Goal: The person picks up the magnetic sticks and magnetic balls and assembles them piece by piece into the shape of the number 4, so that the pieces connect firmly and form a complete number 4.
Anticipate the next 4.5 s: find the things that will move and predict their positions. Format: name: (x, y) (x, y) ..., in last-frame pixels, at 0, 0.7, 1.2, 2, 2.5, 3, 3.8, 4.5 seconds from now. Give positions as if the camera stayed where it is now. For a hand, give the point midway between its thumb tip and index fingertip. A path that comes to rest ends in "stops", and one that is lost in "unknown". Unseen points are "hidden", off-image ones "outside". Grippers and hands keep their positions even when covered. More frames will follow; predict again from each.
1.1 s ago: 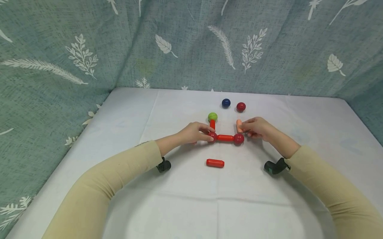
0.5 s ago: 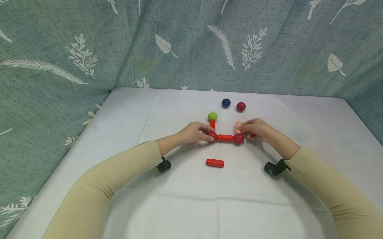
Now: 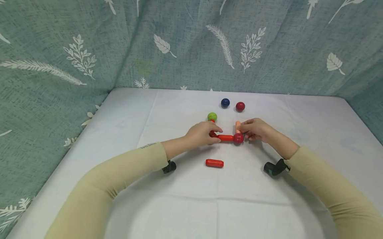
dark red magnetic ball: (240, 106) (240, 106) (240, 106) (240, 106) (236, 111) (235, 118) stops
left hand: (214, 137) (224, 138) stops
right hand: (231, 127) (228, 128) (228, 127) (234, 103) (229, 108) (228, 114) (228, 116) (231, 114)

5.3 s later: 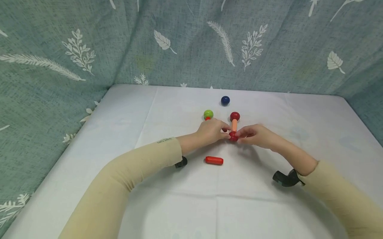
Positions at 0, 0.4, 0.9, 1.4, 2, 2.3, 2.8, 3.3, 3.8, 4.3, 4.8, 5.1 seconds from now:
red magnetic stick: (214, 161) (214, 161) (213, 160) (215, 161) (231, 153) (232, 151) (233, 149) stops
left hand: (223, 134) (215, 133) (213, 136) stops
right hand: (230, 139) (219, 160) (208, 162) (210, 164) (224, 155) (225, 153) (225, 151) (226, 150) (226, 149) (234, 140) (231, 100) (221, 99)

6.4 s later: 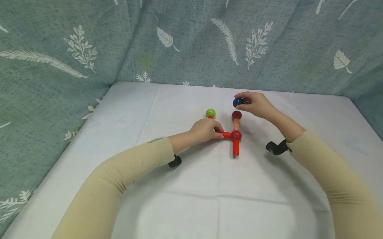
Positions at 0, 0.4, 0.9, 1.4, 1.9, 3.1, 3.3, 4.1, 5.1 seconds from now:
blue magnetic ball: (238, 103) (246, 122) (244, 162) (239, 167) (238, 164) (235, 162) stops
left hand: (216, 136) (215, 136) (215, 136) (215, 136) (215, 136) (216, 136) (216, 136) (211, 124) (199, 124)
right hand: (229, 103) (236, 124) (234, 164) (231, 169) (230, 167) (227, 165) (227, 165) (239, 148) (235, 125)

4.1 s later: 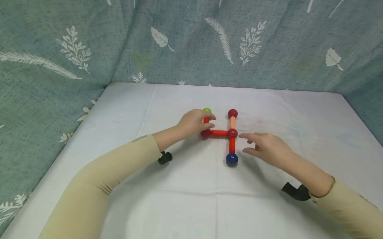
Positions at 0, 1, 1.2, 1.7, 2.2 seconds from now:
left hand: (207, 123) (195, 123) (200, 128) stops
right hand: (234, 146) (231, 124) (224, 128) stops

